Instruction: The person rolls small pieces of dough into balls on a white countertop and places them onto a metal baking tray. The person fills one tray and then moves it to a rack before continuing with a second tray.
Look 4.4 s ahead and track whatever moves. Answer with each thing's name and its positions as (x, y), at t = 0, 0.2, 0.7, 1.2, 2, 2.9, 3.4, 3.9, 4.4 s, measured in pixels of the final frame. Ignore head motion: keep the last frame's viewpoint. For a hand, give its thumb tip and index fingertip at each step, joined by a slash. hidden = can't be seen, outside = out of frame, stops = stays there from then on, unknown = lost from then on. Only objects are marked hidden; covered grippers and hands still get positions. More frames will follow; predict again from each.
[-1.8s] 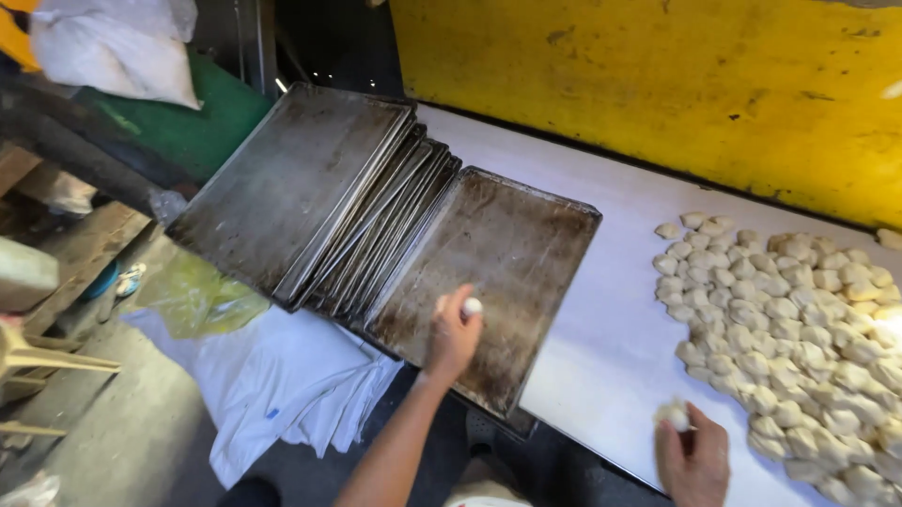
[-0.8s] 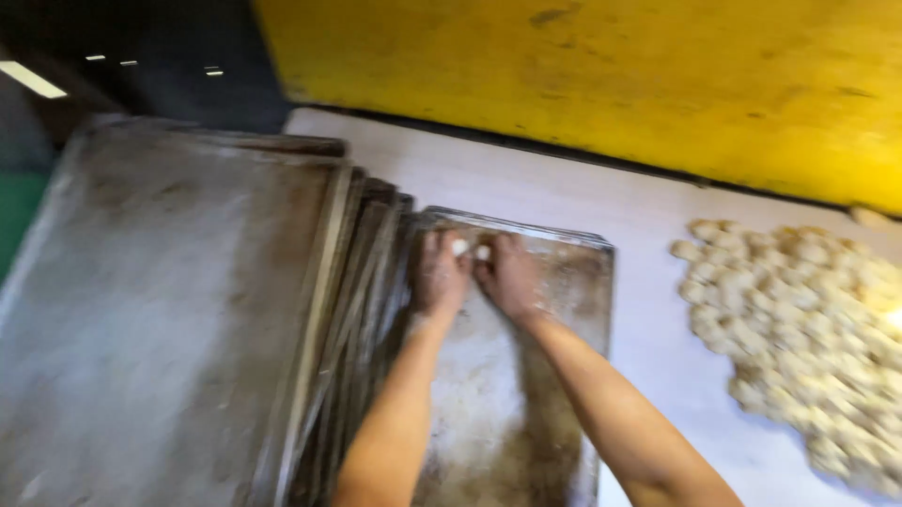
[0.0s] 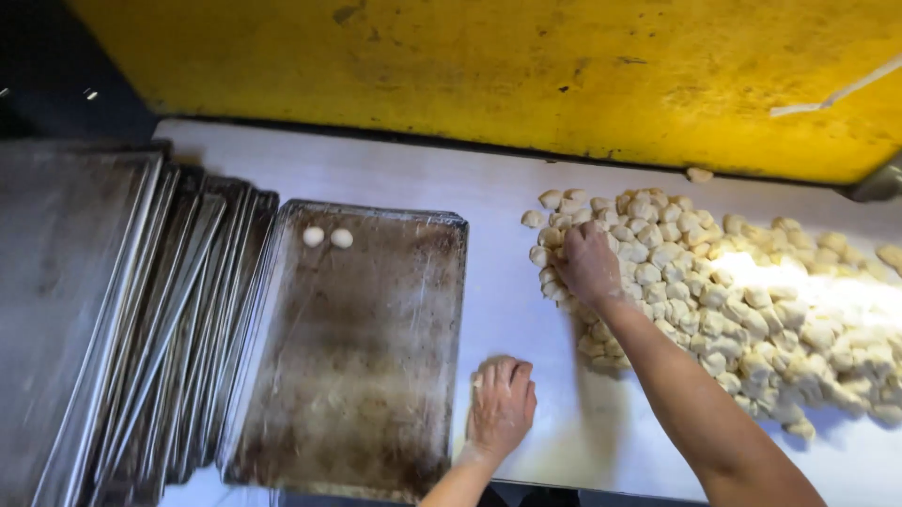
left hand: (530, 386)/(529, 372) (535, 376)/(531, 364) (523, 390)/(531, 378) (549, 395)/(545, 394) (538, 364)/(539, 349) (533, 378)/(536, 356) (532, 367)/(535, 347) (514, 383)/(516, 374) (522, 372)/(520, 357)
right hand: (554, 258)/(570, 251) (556, 214)/(549, 199) (522, 403)/(527, 377) (546, 393)/(550, 389) (558, 373)/(561, 378) (564, 389)/(568, 390) (554, 387)/(556, 385) (576, 419)/(578, 414) (589, 433)/(586, 408)

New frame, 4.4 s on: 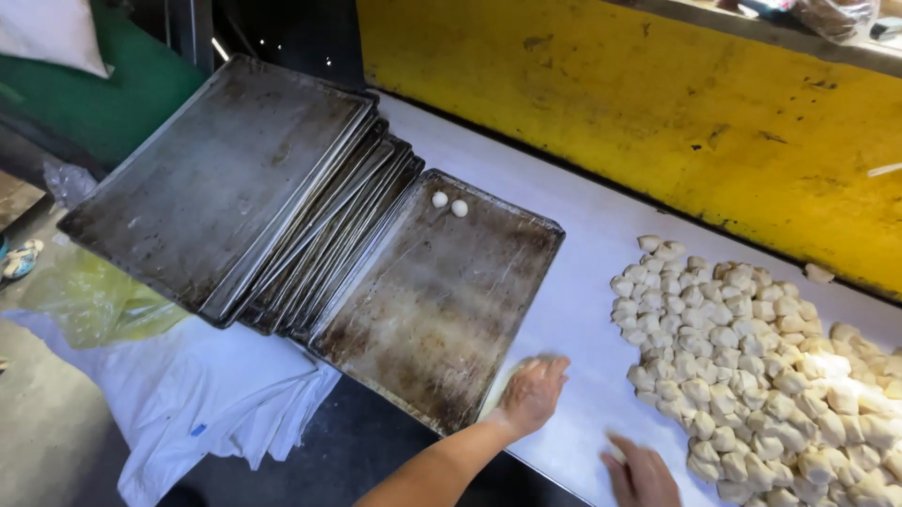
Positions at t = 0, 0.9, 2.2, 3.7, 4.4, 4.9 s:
small dough ball: hidden (448, 291) (426, 228) stops
small dough ball: hidden (521, 373) (449, 238) stops
left hand: (563, 377)/(566, 364) (450, 298)/(453, 281) (549, 381)/(556, 364) (595, 413)/(587, 397) (539, 397)/(551, 384) (549, 393)/(565, 374)
right hand: (605, 458)/(611, 435) (519, 385)/(523, 363) (700, 299)/(697, 293) (589, 430)/(590, 427) (616, 461)/(613, 453) (618, 445)/(616, 433)

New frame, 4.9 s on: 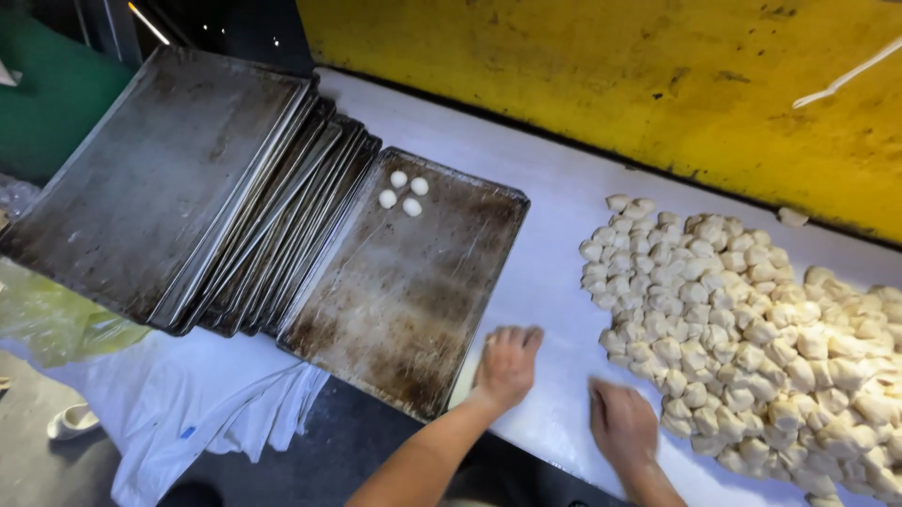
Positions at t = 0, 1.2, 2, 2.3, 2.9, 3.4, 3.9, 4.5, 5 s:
small dough ball: hidden hidden (585, 395) (402, 242) (404, 229) stops
left hand: (524, 352)/(540, 332) (538, 367)/(544, 358) (488, 356)/(505, 337) (384, 233)/(381, 215) (389, 232)/(376, 199) (555, 368)/(562, 358) (561, 363)/(565, 355) (539, 374)/(536, 377) (521, 369)/(536, 364)
right hand: (596, 396)/(594, 384) (584, 436)/(589, 412) (584, 411)/(590, 385) (410, 257)/(406, 233) (440, 290)/(442, 261) (752, 357)/(754, 356) (819, 317)/(833, 281) (577, 430)/(593, 443) (597, 426)/(600, 427)

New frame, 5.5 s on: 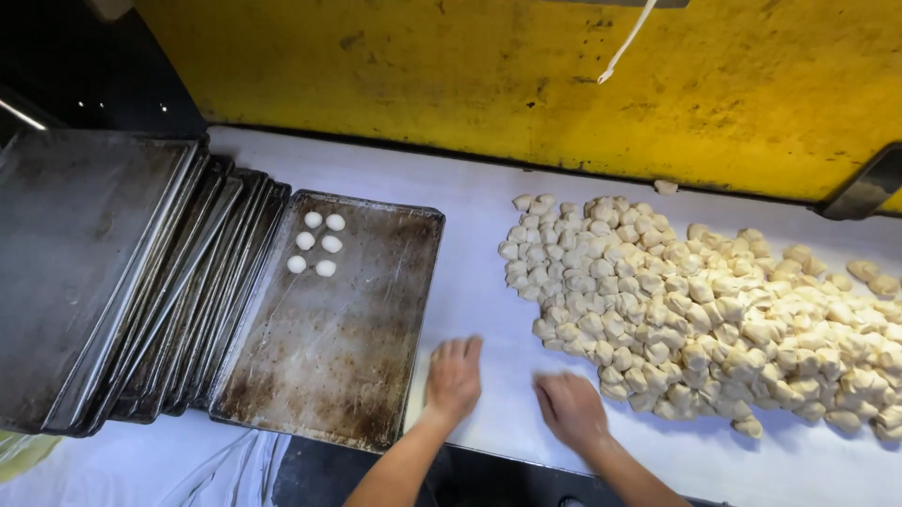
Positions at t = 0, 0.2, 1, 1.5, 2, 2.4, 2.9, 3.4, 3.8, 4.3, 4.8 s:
small dough ball: hidden hidden hidden hidden hidden (524, 393) (408, 237) stops
left hand: (465, 362)/(479, 341) (499, 344)/(499, 335) (491, 337)/(496, 323) (506, 336)/(501, 336) (495, 332)/(500, 323) (444, 361)/(455, 342) (388, 240)/(382, 225) (451, 274)/(447, 251) (516, 233)/(507, 243) (494, 375)/(479, 374) (508, 335)/(514, 320)
right hand: (538, 388)/(542, 392) (510, 366)/(513, 365) (515, 360)/(518, 359) (510, 371)/(517, 373) (508, 356)/(510, 359) (523, 405)/(526, 382) (410, 245)/(409, 228) (508, 262)/(504, 254) (517, 383)/(519, 374) (522, 389)/(531, 382) (523, 350)/(527, 354)

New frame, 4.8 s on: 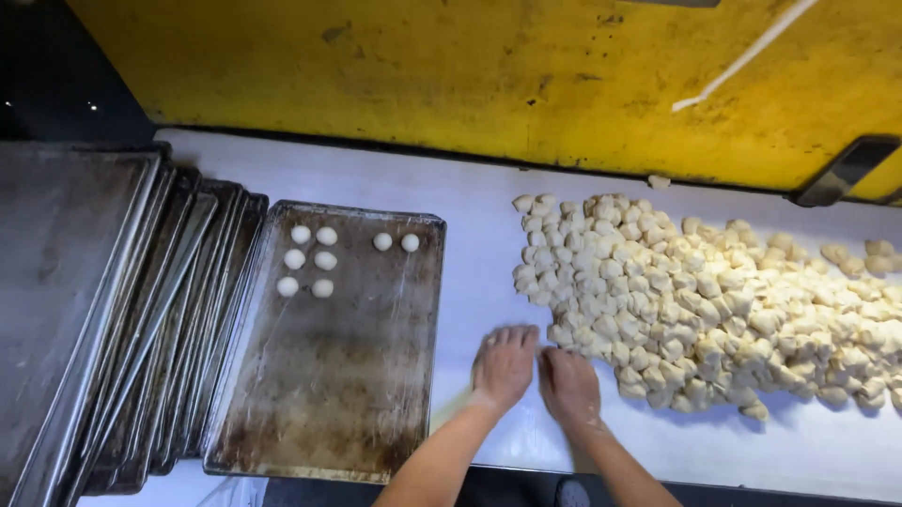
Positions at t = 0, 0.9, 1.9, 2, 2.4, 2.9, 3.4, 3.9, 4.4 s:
small dough ball: hidden hidden hidden hidden hidden hidden (414, 296) (409, 274) (409, 274)
left hand: (530, 347)/(534, 331) (512, 359)/(516, 340) (522, 372)/(518, 366) (504, 409)/(503, 395) (512, 399)/(507, 388) (522, 402)/(520, 390) (384, 288)/(382, 271) (393, 283)/(376, 260) (500, 289)/(502, 283)
right hand: (542, 359)/(545, 363) (546, 378)/(546, 374) (539, 393)/(539, 383) (568, 435)/(567, 414) (564, 432)/(563, 410) (546, 424)/(545, 410) (422, 308)/(423, 289) (433, 313)/(442, 291) (528, 382)/(529, 374)

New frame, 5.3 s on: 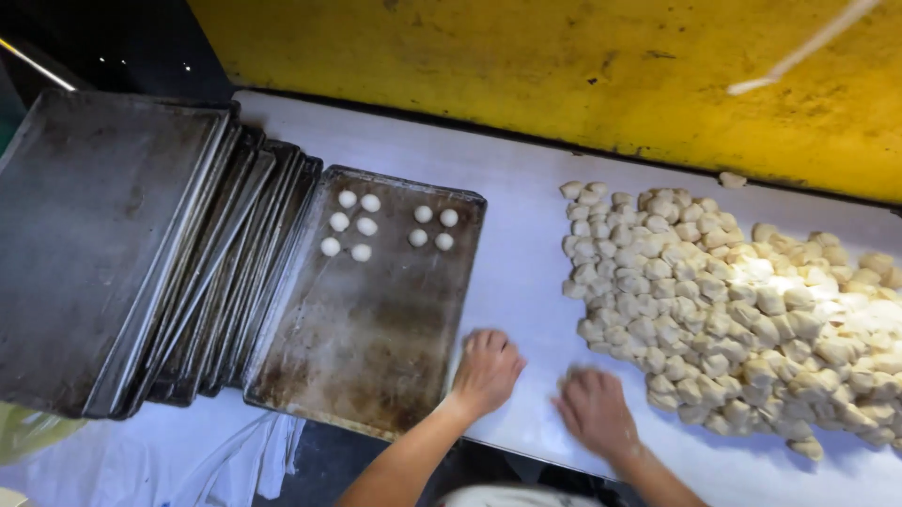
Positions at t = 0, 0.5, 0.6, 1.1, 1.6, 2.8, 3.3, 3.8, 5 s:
small dough ball: hidden hidden hidden hidden hidden (423, 291) (417, 264) (409, 265) (409, 265)
small dough ball: hidden hidden hidden hidden hidden (473, 324) (443, 271) stops
left hand: (525, 363)/(510, 357) (534, 327)/(538, 309) (546, 336)/(548, 324) (540, 351)/(541, 341) (516, 364)/(518, 353) (423, 300)/(420, 275) (418, 277)/(411, 259) (537, 321)/(539, 314) (535, 332)/(539, 323)
right hand: (554, 399)/(567, 388) (559, 350)/(559, 349) (550, 355)/(549, 354) (559, 388)/(561, 371) (570, 414)/(573, 395) (461, 338)/(466, 316) (430, 297)/(440, 267) (596, 331)/(600, 321) (563, 354)/(565, 363)

